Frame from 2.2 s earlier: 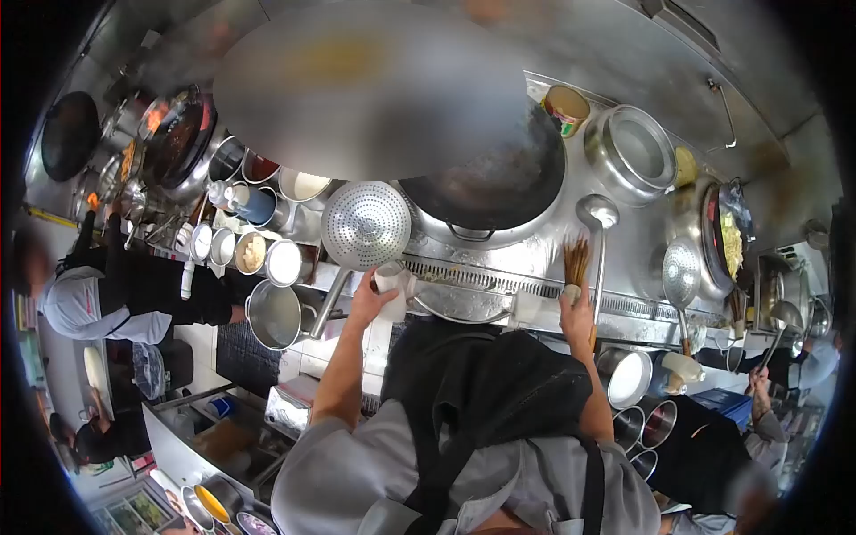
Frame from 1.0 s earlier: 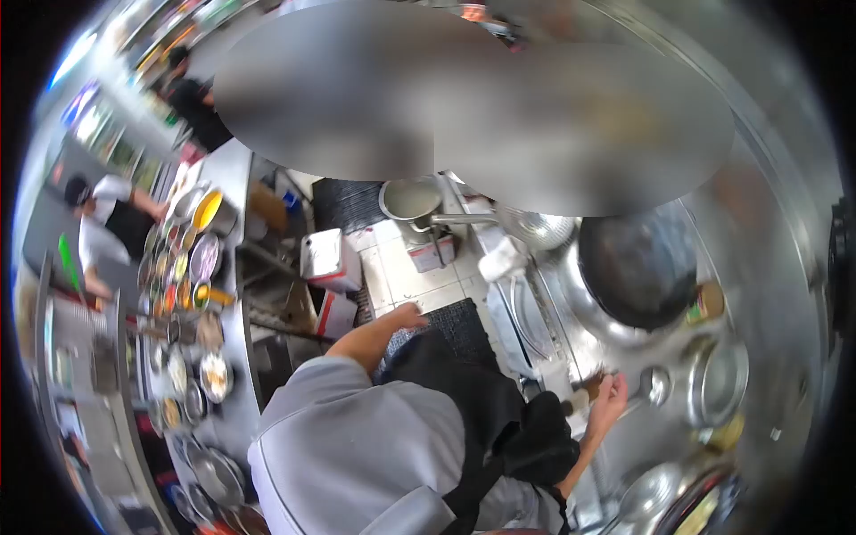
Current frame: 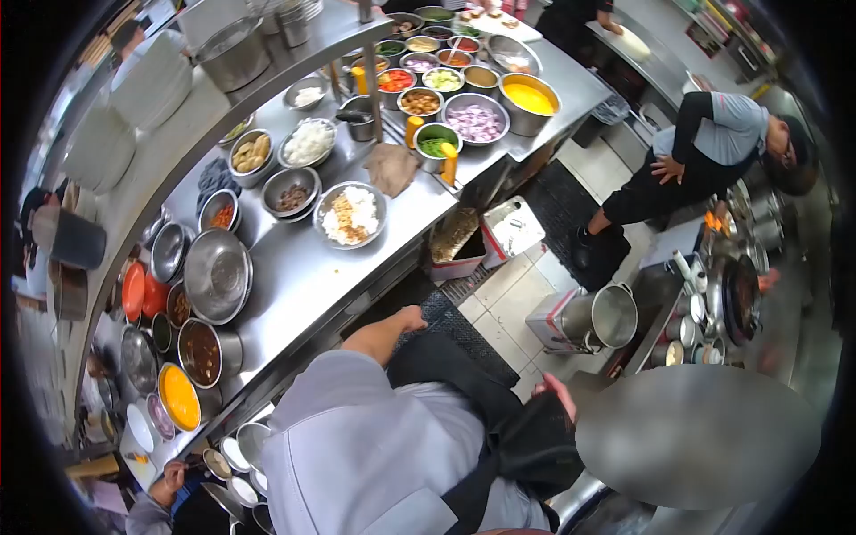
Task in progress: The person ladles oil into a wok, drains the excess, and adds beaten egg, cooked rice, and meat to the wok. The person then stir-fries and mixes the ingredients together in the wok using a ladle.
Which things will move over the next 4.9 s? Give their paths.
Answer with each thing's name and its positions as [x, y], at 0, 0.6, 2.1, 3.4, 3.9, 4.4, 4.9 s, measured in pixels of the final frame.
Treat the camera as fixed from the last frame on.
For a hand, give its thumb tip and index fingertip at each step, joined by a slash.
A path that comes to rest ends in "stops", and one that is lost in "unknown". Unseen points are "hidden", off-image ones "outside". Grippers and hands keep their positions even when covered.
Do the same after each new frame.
left hand: [427, 328]/[417, 323] [492, 367]/[516, 343] [584, 366]/[593, 352] [461, 337]/[456, 332] [559, 424]/[560, 417] [583, 504]/[589, 503] [604, 456]/[622, 454]
right hand: [540, 390]/[546, 376] [540, 416]/[547, 394] [624, 514]/[636, 492] [507, 532]/[511, 532] outside outside outside

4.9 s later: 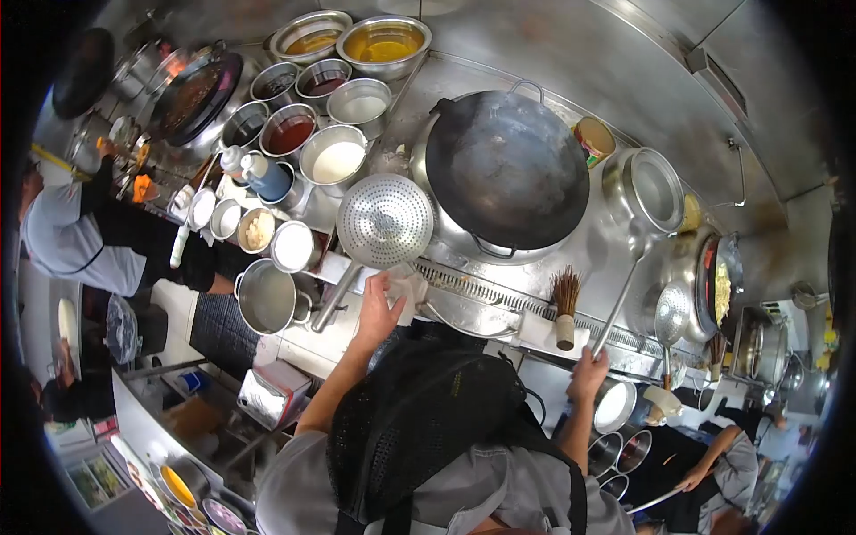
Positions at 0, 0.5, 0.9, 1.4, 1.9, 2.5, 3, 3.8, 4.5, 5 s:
long steel ladle with wooden grip: [622, 288] [719, 228] [628, 279] [603, 318] [605, 322] [607, 331] [603, 324] [612, 325] [619, 306] [618, 302]
left hand: [402, 298]/[389, 273] [398, 303]/[382, 280] [406, 301]/[389, 284] [407, 300]/[390, 281] [407, 301]/[382, 285] [410, 299]/[385, 289] [408, 298]/[386, 286] [495, 326]/[503, 306] [524, 371]/[548, 340] [572, 342]/[579, 321]
right hand: [586, 348]/[592, 344] [649, 299]/[660, 294] [586, 341]/[597, 338] [575, 368]/[583, 365] [574, 376]/[584, 372] [576, 381]/[582, 378] [570, 376]/[577, 374] [577, 364]/[577, 368] [583, 342]/[583, 343] [584, 341]/[586, 342]

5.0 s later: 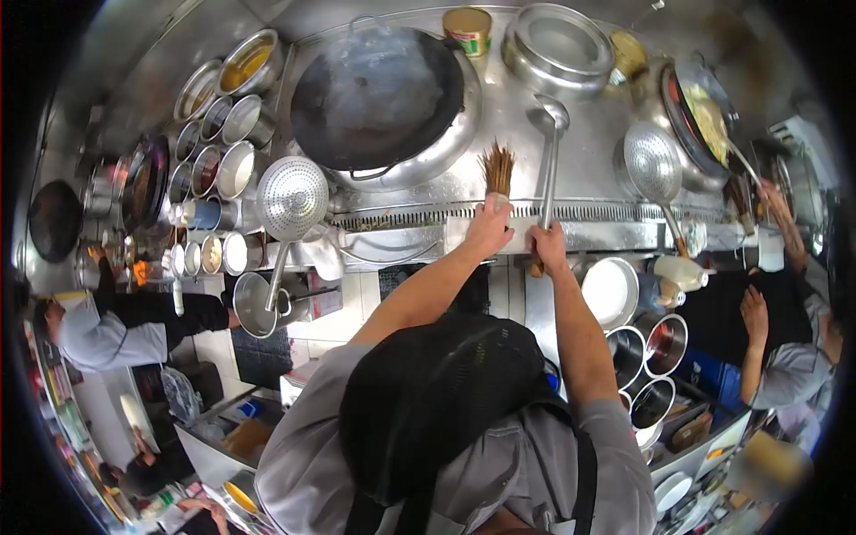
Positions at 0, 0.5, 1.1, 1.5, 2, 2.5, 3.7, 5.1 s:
long steel ladle with wooden grip: [551, 167] [554, 179] [564, 195] [553, 185] [429, 33] [252, 83] [211, 87] [460, 95]
folded white cloth: [322, 253] [322, 253] [320, 250] [329, 243] [323, 203] [365, 182] [366, 178] [298, 271]
left hand: [512, 232]/[510, 206] [497, 243]/[496, 210] [321, 259]/[297, 253] [334, 254]/[313, 245] [308, 196]/[315, 190] [349, 165]/[361, 170] [357, 166]/[354, 175] [287, 255]/[301, 250]
right hand: [533, 227]/[540, 228] [542, 237]/[548, 241] [550, 239]/[553, 247] [550, 230]/[554, 241] [430, 134]/[439, 123] [260, 123]/[273, 107] [221, 86]/[222, 88] [527, 153]/[516, 121]

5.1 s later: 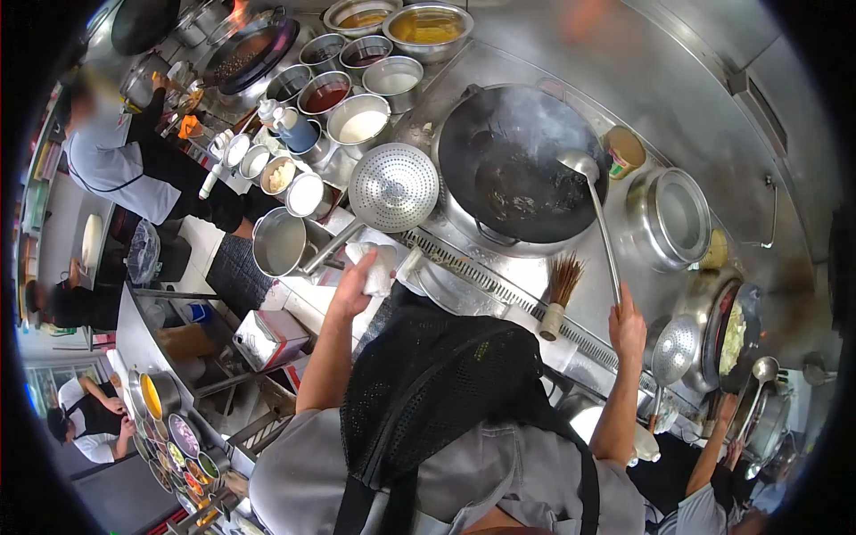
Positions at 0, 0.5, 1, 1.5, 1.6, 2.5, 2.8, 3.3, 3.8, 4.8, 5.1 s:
long steel ladle with wooden grip: [603, 230] [452, 48] [391, 37] [404, 27] [420, 31] [579, 210] [559, 249] [561, 210] [511, 204] [518, 228] [520, 191]
folded white cloth: [372, 269] [355, 218] [319, 201] [331, 205] [340, 215] [424, 280] [417, 266] [400, 263] [403, 253] stops
left hand: [374, 250]/[385, 251] [358, 219]/[362, 201] [323, 213]/[328, 194] [330, 208]/[337, 192] [339, 210]/[344, 199] [426, 267]/[426, 253] [421, 256]/[419, 241] [401, 249]/[406, 241] [400, 234]/[410, 235] stops
right hand: [616, 310]/[626, 283] [449, 96]/[469, 86] [387, 47]/[390, 50] [425, 33]/[425, 39] [445, 40]/[445, 46] [579, 275]/[595, 251] [554, 321]/[564, 297] [542, 283]/[562, 261] [543, 249]/[536, 254] [521, 256]/[524, 253] [524, 231]/[524, 224]

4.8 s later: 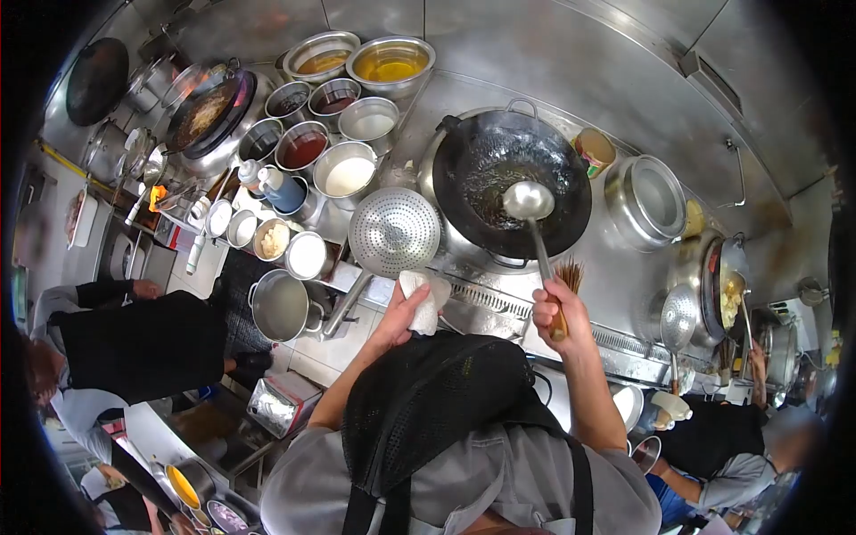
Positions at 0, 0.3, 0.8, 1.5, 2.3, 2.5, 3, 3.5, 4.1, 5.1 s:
long steel ladle with wooden grip: [540, 254] [528, 217] [530, 216] [536, 240] [528, 224] [542, 235] [532, 222] [526, 229] [524, 218] [593, 231]
folded white cloth: [425, 301] [427, 301] [428, 304] [434, 294] [480, 265] [467, 265] [496, 265] [495, 264] [497, 265] [491, 267]
left hand: [426, 285]/[423, 276] [429, 285]/[428, 276] [430, 288]/[430, 280] [431, 276]/[439, 273] [466, 245]/[487, 252] [454, 245]/[481, 252] [507, 249]/[506, 252] [507, 244]/[509, 253] [505, 252]/[508, 254] [501, 255]/[498, 255]
right hand: [549, 278]/[550, 275] [540, 253]/[536, 246] [551, 249]/[547, 245] [531, 269]/[535, 266] [559, 256]/[557, 264] [546, 272]/[547, 271] [556, 255]/[554, 264] [561, 252]/[553, 260] [548, 244]/[545, 252] [606, 313]/[615, 280]

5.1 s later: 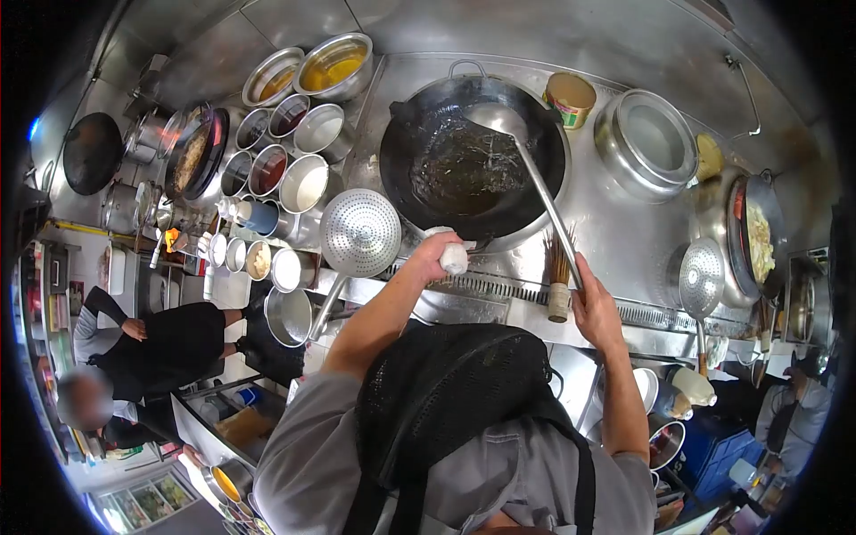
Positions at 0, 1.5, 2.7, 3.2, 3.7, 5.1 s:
black wok: [471, 158] [350, 117] [238, 73] [243, 48] [248, 34] [370, 114]
long steel ladle with wooden grip: [546, 198] [430, 87] [221, 28] [230, 3] outside [294, 79]
folded white cloth: [451, 253] [374, 221] [279, 114] [278, 102] [267, 97] [384, 215]
left hand: [459, 239]/[458, 238] [380, 205]/[384, 206] [273, 105]/[271, 103] [282, 95]/[262, 100] [275, 90]/[256, 91] [388, 204]/[399, 202]
right hand: [578, 296]/[582, 255] [460, 188]/[459, 145] [246, 28]/[249, 29] [253, 13]/[249, 1] [264, 6]/outside [298, 110]/[318, 91]

